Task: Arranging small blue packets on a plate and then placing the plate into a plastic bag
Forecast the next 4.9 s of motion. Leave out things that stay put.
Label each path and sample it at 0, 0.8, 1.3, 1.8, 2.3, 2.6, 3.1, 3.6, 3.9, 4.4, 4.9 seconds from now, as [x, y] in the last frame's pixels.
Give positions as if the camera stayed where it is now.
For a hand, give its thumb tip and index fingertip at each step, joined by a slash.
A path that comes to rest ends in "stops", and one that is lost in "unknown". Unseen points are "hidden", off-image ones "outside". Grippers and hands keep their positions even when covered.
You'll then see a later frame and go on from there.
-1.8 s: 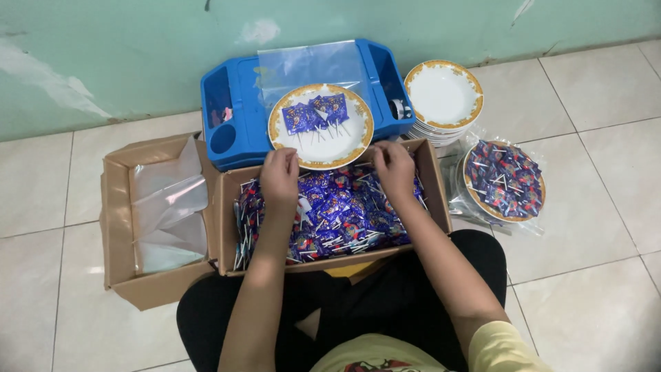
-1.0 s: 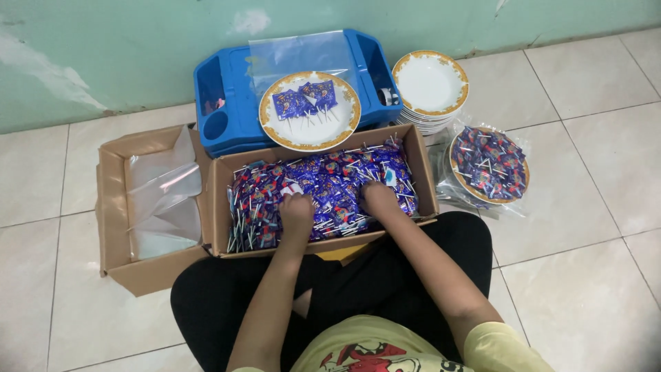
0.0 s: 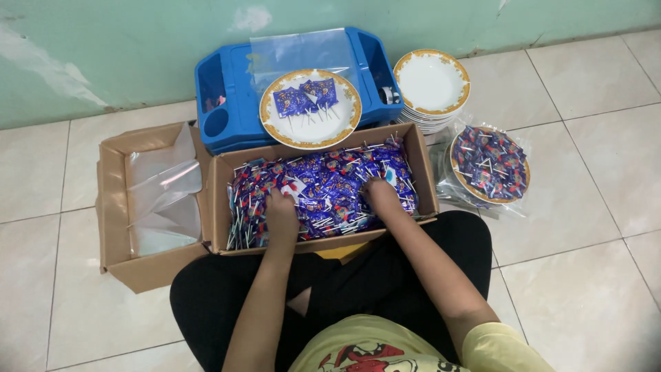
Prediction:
blue lollipop packet: hidden [340, 115] [328, 91] [325, 85] stops
blue lollipop packet: hidden hidden hidden [302, 197] [310, 122] [307, 109] [314, 97] stops
left hand: [288, 198]/[286, 201] [287, 207]/[288, 204] [287, 205]/[287, 203] [291, 199]/[290, 193] [297, 142]/[298, 137] [299, 127]/[298, 123] [318, 113]/[309, 112] [292, 171]/[293, 166] [308, 198]/[309, 195] [314, 199]/[309, 203] [305, 202]/[301, 201]
right hand: [366, 191]/[366, 192] [361, 122]/[363, 119] [345, 104]/[348, 105] [334, 102]/[339, 99] [333, 100]/[339, 100] [333, 99]/[338, 100] [332, 103]/[336, 103] [362, 153]/[362, 152] [345, 192]/[342, 188] [365, 192]/[361, 193] [349, 201]/[350, 198]

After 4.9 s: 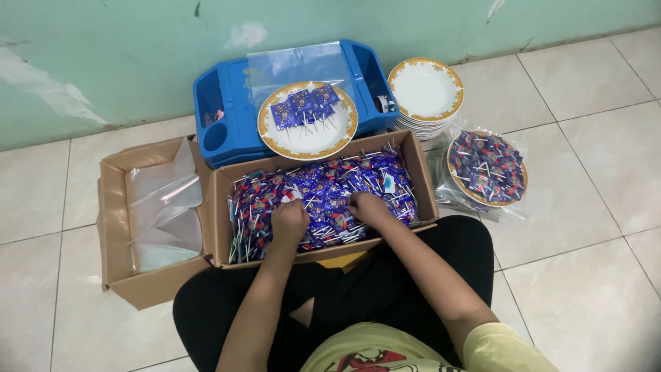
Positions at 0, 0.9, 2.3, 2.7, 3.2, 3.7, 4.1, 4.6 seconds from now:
blue lollipop packet: hidden [336, 192] [312, 105] [301, 103] stops
blue lollipop packet: hidden hidden hidden hidden [333, 200] [355, 177] [361, 176] [358, 181]
left hand: [304, 211]/[300, 211] [301, 207]/[301, 205] [307, 205]/[305, 207] [306, 205]/[304, 206] [306, 201]/[304, 201] [310, 200]/[313, 195] [320, 196]/[321, 185] [298, 197]/[303, 189]
right hand: [348, 209]/[348, 206] [349, 190]/[347, 187] [303, 125]/[305, 125] [300, 123]/[298, 120] [343, 211]/[331, 191] [363, 184]/[365, 179] [369, 180]/[369, 177] [363, 185]/[364, 181]

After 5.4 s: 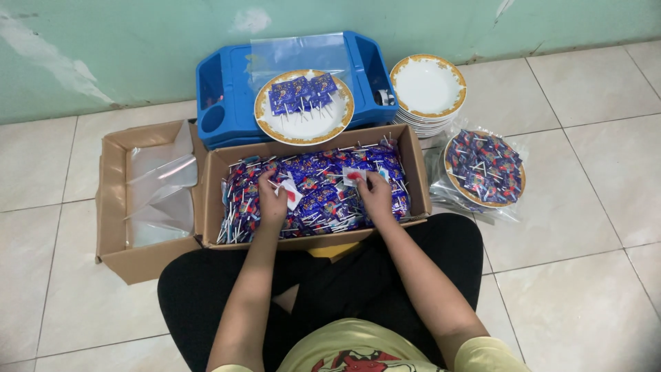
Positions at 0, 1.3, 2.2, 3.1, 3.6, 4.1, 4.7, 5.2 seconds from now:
blue lollipop packet: [354, 177] [359, 130] [338, 108] stops
blue lollipop packet: [290, 193] [288, 188] [292, 181] [363, 171] [350, 175] [348, 129] [329, 116] [324, 118]
blue lollipop packet: hidden hidden hidden hidden [304, 188] [285, 177] stops
left hand: [282, 188]/[272, 172] [285, 183]/[283, 182] [291, 187]/[286, 181] [317, 207]/[319, 187] [305, 189]/[305, 181] [281, 182]/[275, 172] [276, 178]/[279, 171] [280, 180]/[281, 172]
right hand: [358, 179]/[358, 173] [370, 136]/[364, 127] [342, 129]/[340, 123] [362, 179]/[366, 174] [353, 180]/[354, 174] [347, 135]/[351, 126] [333, 127]/[331, 123] [334, 120]/[330, 117]

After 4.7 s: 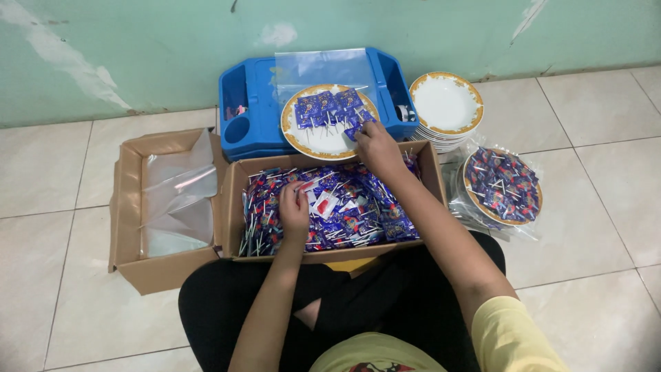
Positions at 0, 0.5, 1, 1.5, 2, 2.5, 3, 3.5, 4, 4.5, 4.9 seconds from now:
blue lollipop packet: [306, 187] [308, 187] [308, 187] [316, 192] [332, 154] [337, 140] stops
blue lollipop packet: hidden hidden hidden hidden hidden hidden hidden [347, 186] [348, 192] [363, 152] [350, 137]
blue lollipop packet: hidden hidden hidden hidden hidden hidden hidden hidden [329, 194] [314, 193] [316, 193]
left hand: [300, 191]/[303, 183] [304, 192]/[305, 185] [305, 191]/[304, 186] [315, 198]/[316, 193] [329, 160]/[333, 156] [337, 149]/[338, 146] [335, 153]/[340, 147] [321, 188]/[323, 174] [329, 198]/[330, 194] [312, 193]/[313, 187] [313, 192]/[316, 186]
right hand: [358, 142]/[356, 138] [360, 135]/[357, 132] [352, 209]/[353, 206] [324, 214]/[315, 206] [327, 214]/[323, 206] [328, 213]/[324, 207] [329, 207]/[326, 202] [349, 188]/[345, 178] [345, 191]/[345, 186] [365, 144]/[365, 141] [348, 141]/[345, 140]

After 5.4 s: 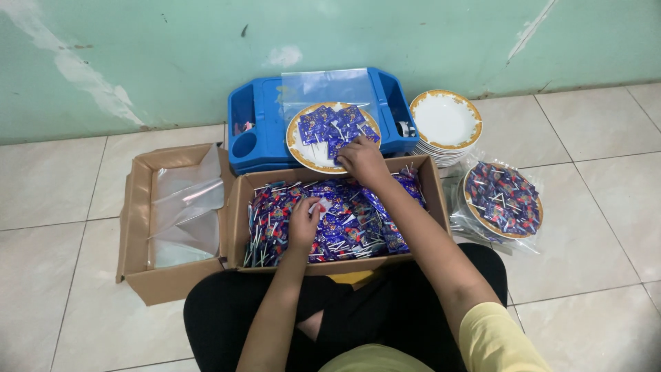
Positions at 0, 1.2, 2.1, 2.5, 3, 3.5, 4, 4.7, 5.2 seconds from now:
blue lollipop packet: [320, 207] [329, 207] [325, 161] [325, 156] [338, 148] [336, 148] [336, 148] [336, 148] hidden
blue lollipop packet: hidden hidden hidden hidden hidden hidden [353, 187] [337, 156] [323, 153]
left hand: [318, 206]/[319, 200] [327, 210]/[337, 204] [324, 171]/[330, 165] [325, 164]/[330, 160] [339, 153]/[339, 150] [324, 171]/[332, 163] [331, 230]/[330, 213] [328, 214]/[325, 210] [325, 211]/[321, 208]
right hand: [338, 158]/[339, 156] [341, 222]/[335, 211] [342, 221]/[334, 209] [342, 221]/[334, 209] [341, 221]/[334, 209] [343, 218]/[339, 208] [358, 203]/[349, 190] [346, 161]/[343, 158] [323, 162]/[327, 162]

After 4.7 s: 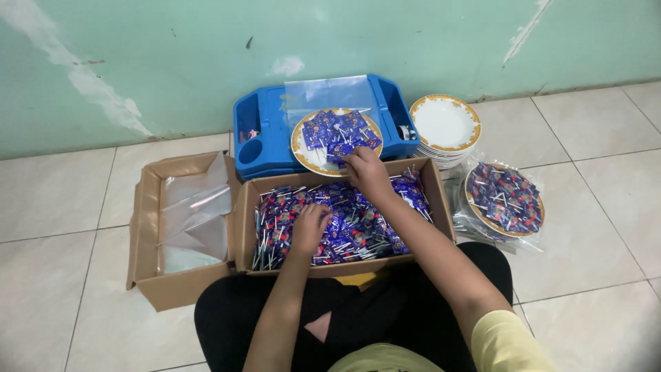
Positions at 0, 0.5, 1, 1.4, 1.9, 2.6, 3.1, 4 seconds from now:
blue lollipop packet: [339, 158] [324, 156] stops
blue lollipop packet: hidden hidden hidden hidden hidden [371, 205] [357, 175] [346, 159]
blue lollipop packet: hidden hidden hidden hidden hidden [316, 209] [312, 208] [301, 201]
left hand: [331, 216]/[328, 212] [329, 213]/[324, 209] [318, 212]/[323, 207] [323, 216]/[328, 212] [323, 220]/[330, 212] [318, 211]/[317, 205] [314, 211]/[312, 203] [304, 205]/[304, 200]
right hand: [347, 162]/[344, 160] [325, 165]/[328, 164] [391, 167]/[390, 170] [393, 193]/[389, 190] [380, 205]/[379, 199] [374, 210]/[375, 203] [362, 177]/[359, 172] [341, 176]/[343, 168]

